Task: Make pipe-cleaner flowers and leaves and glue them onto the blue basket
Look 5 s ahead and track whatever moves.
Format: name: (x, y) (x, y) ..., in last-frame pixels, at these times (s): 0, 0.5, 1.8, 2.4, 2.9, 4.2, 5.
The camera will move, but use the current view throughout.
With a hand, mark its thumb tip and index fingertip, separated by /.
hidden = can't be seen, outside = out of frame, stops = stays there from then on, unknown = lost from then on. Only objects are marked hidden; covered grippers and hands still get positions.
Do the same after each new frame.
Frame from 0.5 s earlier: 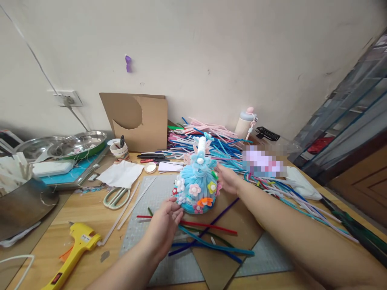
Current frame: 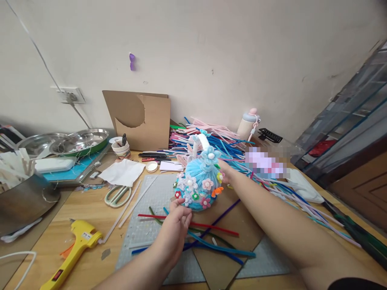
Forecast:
left hand: (189, 209)/(184, 199) (172, 198)/(166, 185) (170, 197)/(165, 181) (166, 196)/(162, 183) (169, 195)/(161, 179) stops
right hand: (210, 153)/(205, 158) (223, 173)/(219, 170) (226, 184)/(223, 183) (226, 184)/(224, 182) (224, 184)/(223, 181) (223, 184)/(223, 183) unknown

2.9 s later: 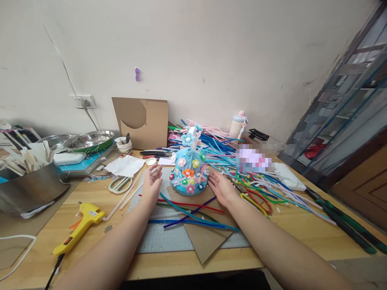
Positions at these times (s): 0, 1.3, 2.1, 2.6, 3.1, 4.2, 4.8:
left hand: (164, 180)/(158, 166) (163, 178)/(159, 165) (165, 179)/(160, 166) (168, 181)/(162, 170) (168, 182)/(166, 169) (167, 183)/(166, 173) (160, 178)/(159, 171)

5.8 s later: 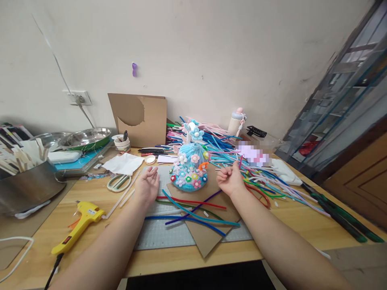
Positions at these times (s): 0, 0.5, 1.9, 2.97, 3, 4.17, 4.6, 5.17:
light blue pipe cleaner: (198, 217) (198, 217) (200, 218) (196, 193) (196, 193) (201, 210) (224, 220) hidden
bunch of red, green, blue and purple pipe cleaners: (191, 211) (191, 211) (191, 211) (194, 199) (193, 199) (199, 214) (224, 223) hidden
left hand: (154, 174)/(151, 167) (157, 174)/(157, 167) (176, 211)/(176, 205) (191, 208)/(185, 194) (192, 209)/(188, 192) (198, 224)/(194, 220) (197, 223)/(188, 237) (189, 193)/(187, 204)
right hand: (231, 161)/(229, 171) (225, 167)/(219, 165) (206, 203)/(204, 191) (207, 197)/(210, 199) (207, 197)/(210, 200) (211, 215)/(216, 220) unknown

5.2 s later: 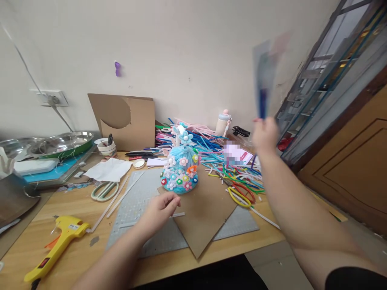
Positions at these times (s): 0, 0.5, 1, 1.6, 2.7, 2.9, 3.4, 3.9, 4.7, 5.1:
left hand: (180, 197)/(179, 208) (174, 195)/(173, 203) (162, 184)/(158, 178) (160, 186)/(156, 178) (158, 185)/(156, 177) (159, 185)/(155, 176) (158, 185)/(156, 176) (157, 184)/(154, 176) (159, 187)/(158, 173) (162, 189)/(159, 177)

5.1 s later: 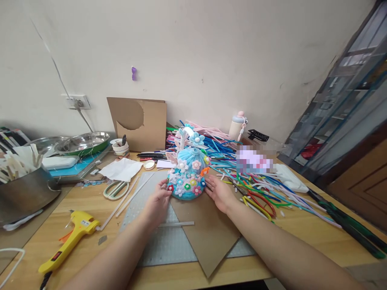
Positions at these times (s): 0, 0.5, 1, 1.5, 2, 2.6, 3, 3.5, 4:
left hand: (171, 192)/(168, 179) (172, 193)/(169, 178) (179, 207)/(174, 188) (182, 209)/(173, 193) (159, 189)/(151, 183) (165, 191)/(157, 182) stops
right hand: (209, 177)/(208, 174) (211, 173)/(206, 171) (214, 168)/(206, 168) (214, 167)/(207, 167) (214, 171)/(208, 170) (212, 172)/(207, 171) stops

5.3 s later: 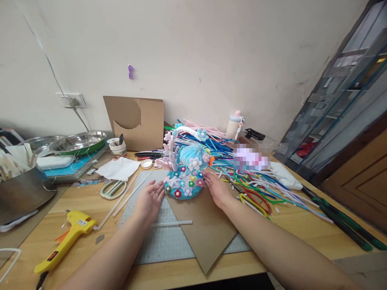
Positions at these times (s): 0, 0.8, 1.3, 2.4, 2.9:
translucent hot glue stick: (164, 224) (164, 224) (164, 224) (168, 199) (171, 194)
left hand: (160, 189)/(155, 181) (163, 189)/(158, 180) (166, 190)/(161, 178) (176, 190)/(175, 193) (179, 188)/(178, 190)

